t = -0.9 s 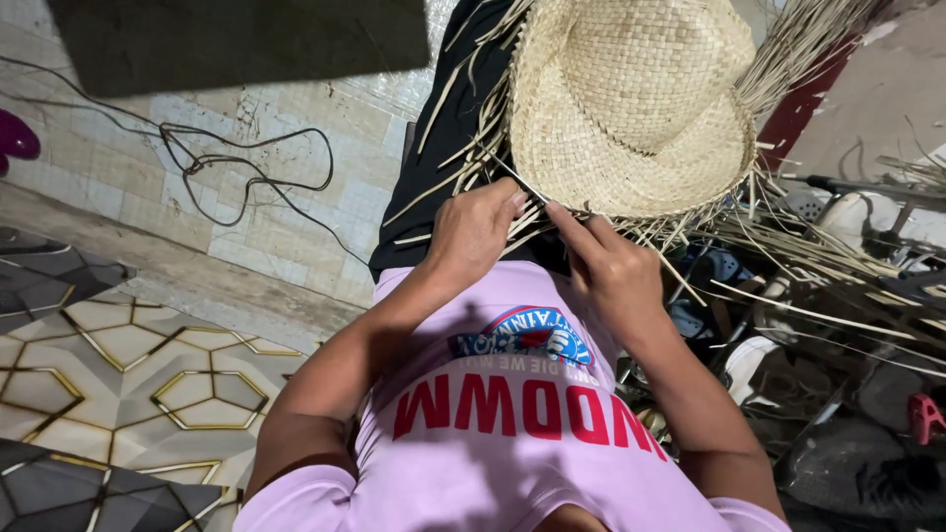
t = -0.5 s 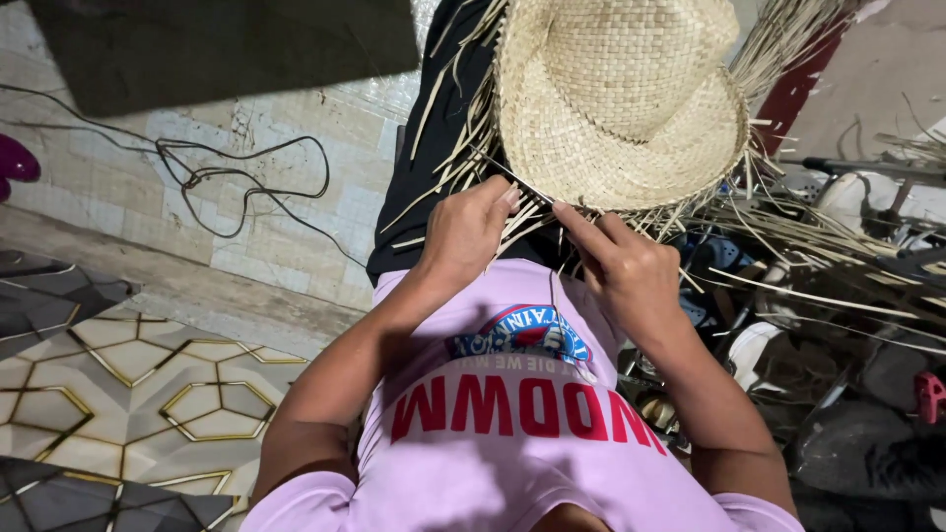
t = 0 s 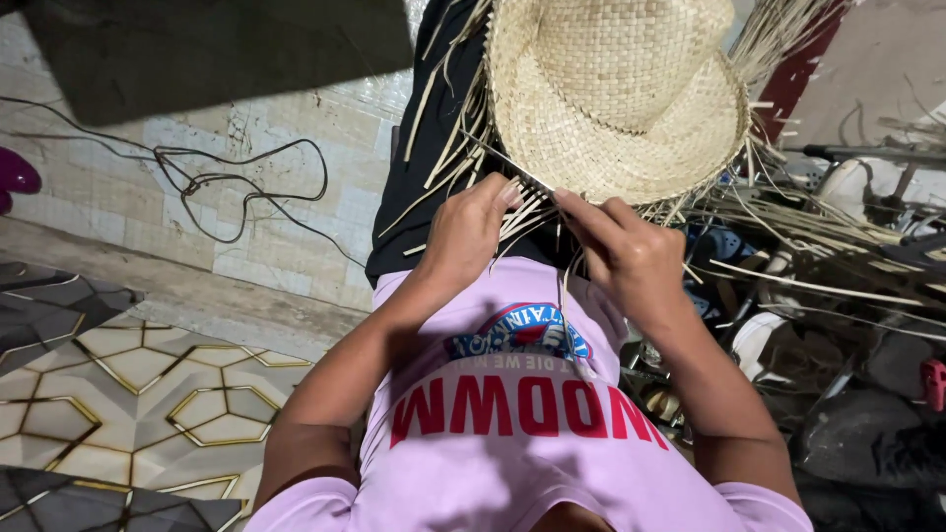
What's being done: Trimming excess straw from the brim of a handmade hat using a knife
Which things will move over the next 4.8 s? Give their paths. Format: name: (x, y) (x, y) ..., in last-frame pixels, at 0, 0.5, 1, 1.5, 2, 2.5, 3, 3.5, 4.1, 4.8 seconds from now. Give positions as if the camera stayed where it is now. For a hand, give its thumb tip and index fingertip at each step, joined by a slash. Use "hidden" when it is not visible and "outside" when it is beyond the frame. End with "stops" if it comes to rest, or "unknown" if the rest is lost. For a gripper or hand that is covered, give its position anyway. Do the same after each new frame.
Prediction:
woven straw hat: (616, 81) (618, 84) (620, 85) (627, 88) (626, 85) (622, 82) (622, 84) (616, 85) (609, 62) (637, 52)
purple-handled knife: (541, 186) (548, 201) (547, 201) (534, 197) (535, 194) (535, 187) (553, 199) (554, 196) (614, 192) (647, 142)
bunch of straw trimmings: (520, 213) (526, 214) (531, 213) (537, 218) (537, 213) (543, 211) (534, 211) (535, 216) (493, 260) outside
left hand: (513, 193)/(516, 206) (521, 217)/(513, 228) (532, 221)/(527, 239) (539, 224)/(531, 242) (537, 219)/(538, 236) (541, 221)/(544, 237) (529, 219)/(535, 234) (529, 226)/(534, 239) (486, 265)/(485, 293) outside
right hand: (577, 227)/(558, 200) (587, 232)/(563, 213) (589, 236)/(566, 215) (576, 230)/(552, 208) (581, 232)/(555, 210) (582, 229)/(555, 203) (603, 233)/(578, 216) (601, 232)/(578, 208) (624, 222)/(641, 211) (648, 173)/(662, 173)

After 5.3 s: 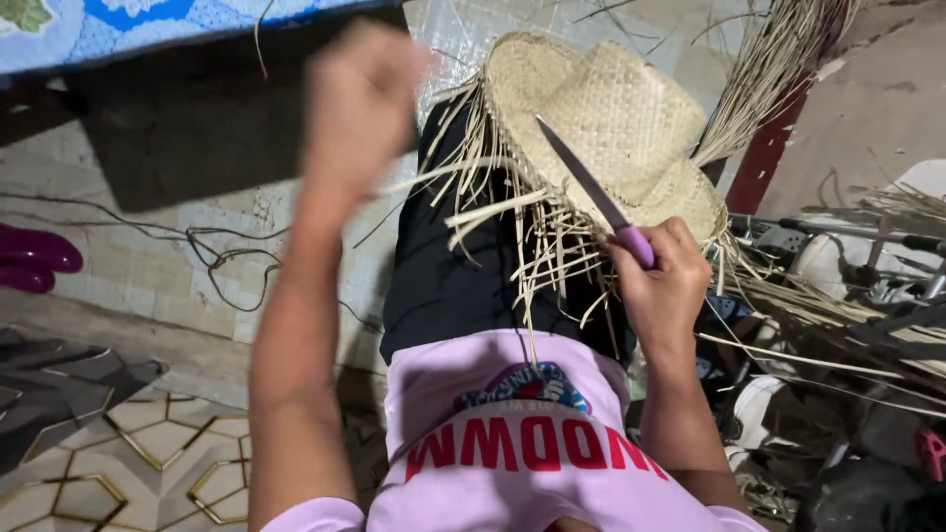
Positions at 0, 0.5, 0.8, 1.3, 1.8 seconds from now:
purple-handled knife: (603, 202) (580, 221) (563, 224) (547, 221) (523, 230)
left hand: (417, 60)/(420, 80) (484, 176)/(468, 162) (519, 224)/(506, 217) (522, 230)/(509, 211) (489, 229)/(488, 221)
right hand: (604, 237)/(620, 236) (585, 255)/(602, 261) (571, 259)/(590, 264) (541, 269)/(560, 272) (535, 275)/(546, 256)

